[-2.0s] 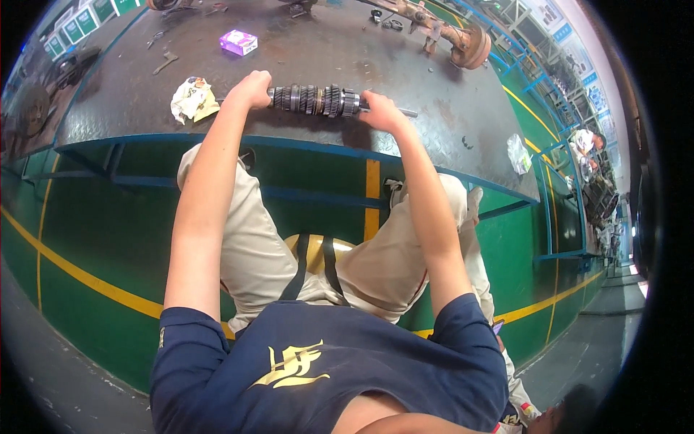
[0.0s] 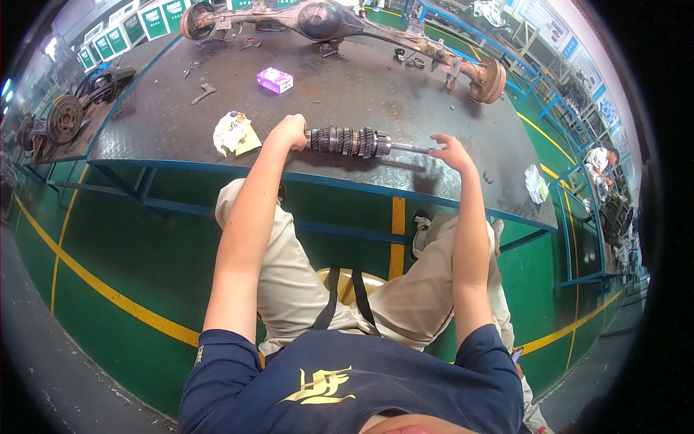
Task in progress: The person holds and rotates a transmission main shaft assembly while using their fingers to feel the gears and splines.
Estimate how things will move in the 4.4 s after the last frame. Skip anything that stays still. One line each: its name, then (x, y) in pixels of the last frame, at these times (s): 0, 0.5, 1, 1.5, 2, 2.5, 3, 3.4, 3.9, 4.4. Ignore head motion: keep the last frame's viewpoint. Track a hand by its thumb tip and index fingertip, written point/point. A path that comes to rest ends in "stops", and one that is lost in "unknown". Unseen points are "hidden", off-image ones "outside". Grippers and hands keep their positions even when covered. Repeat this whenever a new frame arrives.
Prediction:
right hand: (429, 153)/(432, 136) (426, 146)/(428, 145) (427, 143)/(428, 145) (424, 146)/(427, 144) (428, 159)/(426, 152) (418, 160)/(420, 148) (392, 156)/(389, 135) (381, 150)/(378, 138) (393, 153)/(391, 138) (402, 152)/(400, 138)

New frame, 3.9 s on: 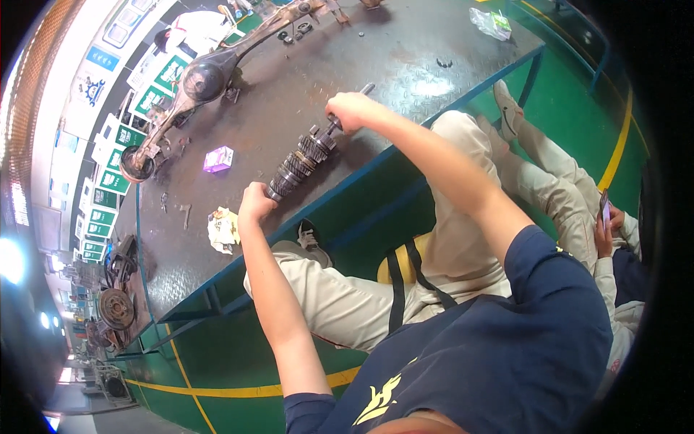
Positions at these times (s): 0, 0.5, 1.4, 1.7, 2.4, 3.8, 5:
steel bearing ring: (336, 120) (342, 120) (331, 130) (355, 106) (339, 122) (328, 133) (331, 129)
right hand: (348, 128)/(335, 118) (353, 121)/(341, 112) (343, 139)/(322, 124) (368, 107)/(356, 95) (357, 120)/(338, 104) (340, 140)/(318, 127) (342, 138)/(321, 121)

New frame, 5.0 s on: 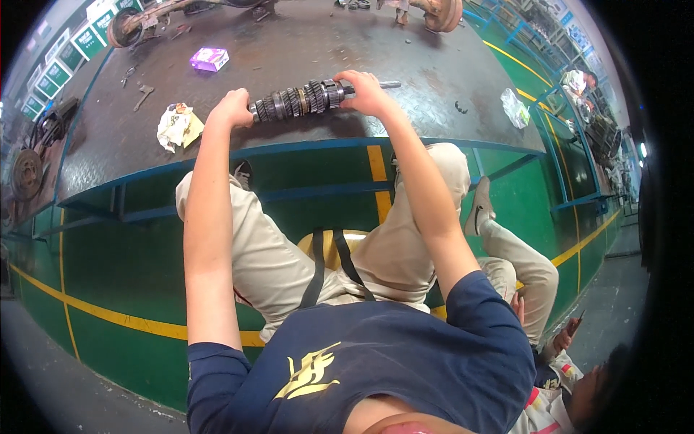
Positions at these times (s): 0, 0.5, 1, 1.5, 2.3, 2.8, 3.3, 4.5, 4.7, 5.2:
steel bearing ring: (338, 92) (366, 87) (373, 88) (379, 87) (348, 94) (382, 87) (390, 93) (344, 101) stops
right hand: (343, 105)/(334, 80) (373, 96)/(364, 77) (378, 89)/(387, 91) (378, 91)/(387, 94) (347, 99)/(358, 100) (382, 93)/(390, 95) (388, 99)/(397, 101) (341, 111)/(352, 109) stops

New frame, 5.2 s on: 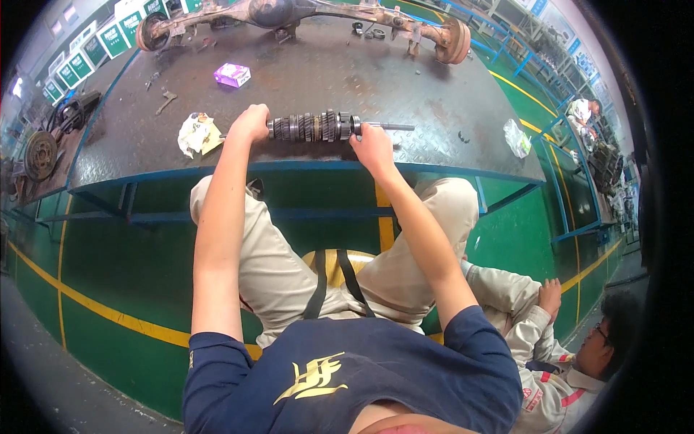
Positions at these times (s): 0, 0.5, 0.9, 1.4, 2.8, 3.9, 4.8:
transmission main shaft with gears: (313, 127) (314, 121) (312, 117) (310, 118) (306, 129) (309, 113) (308, 128)
steel bearing ring: (356, 127) (357, 118) (355, 113) (352, 115) (351, 128) (346, 111) (348, 127)
right hand: (353, 134)/(363, 134) (355, 125)/(364, 124) (352, 121)/(359, 119) (352, 126)/(358, 125) (349, 140)/(351, 119) (353, 115)/(346, 100) (351, 138)/(349, 122)

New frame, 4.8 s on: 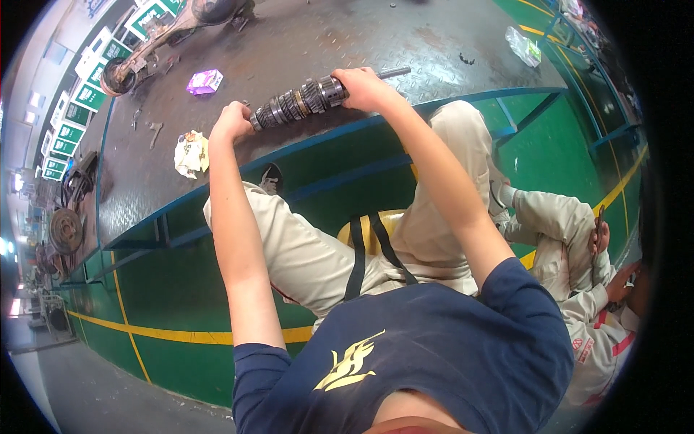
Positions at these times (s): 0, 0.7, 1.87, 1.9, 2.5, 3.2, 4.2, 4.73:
transmission main shaft with gears: (298, 103) (299, 105) (299, 103) (300, 102) (280, 105) (289, 105) (304, 102) (306, 100)
steel bearing ring: (339, 88) (341, 90) (341, 87) (341, 86) (316, 92) (325, 90) (349, 86) (354, 86)
left hand: (252, 130)/(250, 119) (250, 127)/(251, 122) (254, 131)/(252, 122) (255, 131)/(252, 121) (233, 128)/(228, 121) (240, 124)/(237, 118) (254, 128)/(253, 122) (253, 123)/(255, 117)
right hand: (347, 97)/(338, 82) (348, 107)/(329, 74) (336, 104)/(330, 71) (336, 104)/(331, 71) (322, 110)/(321, 79) (319, 96)/(323, 76) (348, 102)/(336, 73) (357, 99)/(345, 76)

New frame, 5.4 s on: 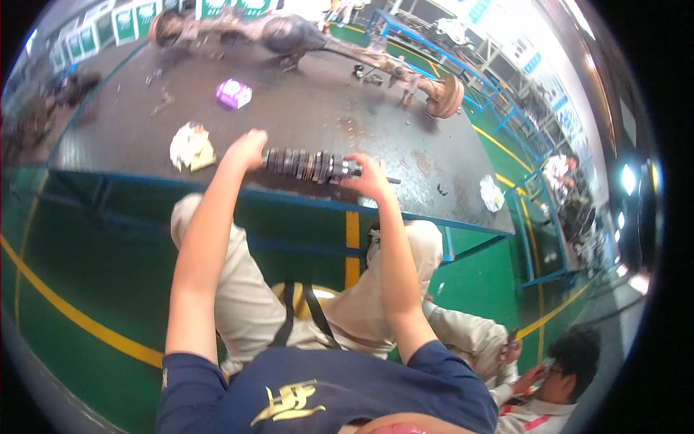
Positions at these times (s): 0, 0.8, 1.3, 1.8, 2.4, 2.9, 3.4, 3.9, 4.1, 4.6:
transmission main shaft with gears: (310, 166) (306, 162) (304, 162) (305, 162) (299, 163) (298, 161) (302, 161) (301, 152) (304, 152) (308, 152)
steel bearing ring: (354, 170) (375, 172) (359, 169) (357, 171) (341, 168) (369, 169) (376, 171) (368, 154) (367, 155) (348, 155)
left hand: (258, 152)/(260, 146) (257, 154)/(260, 148) (254, 153)/(258, 148) (257, 154)/(258, 145) (248, 153)/(250, 148) (248, 149)/(244, 145) (253, 157)/(255, 148) (251, 150)/(253, 143) (256, 150)/(257, 144) (259, 148)/(260, 142)
right hand: (344, 184)/(348, 159) (370, 190)/(374, 160) (359, 180)/(359, 156) (357, 168)/(367, 167) (339, 176)/(346, 178) (367, 173)/(373, 174) (376, 174)/(381, 179) (377, 161)/(385, 153) (370, 162)/(365, 145) (348, 169)/(345, 147)

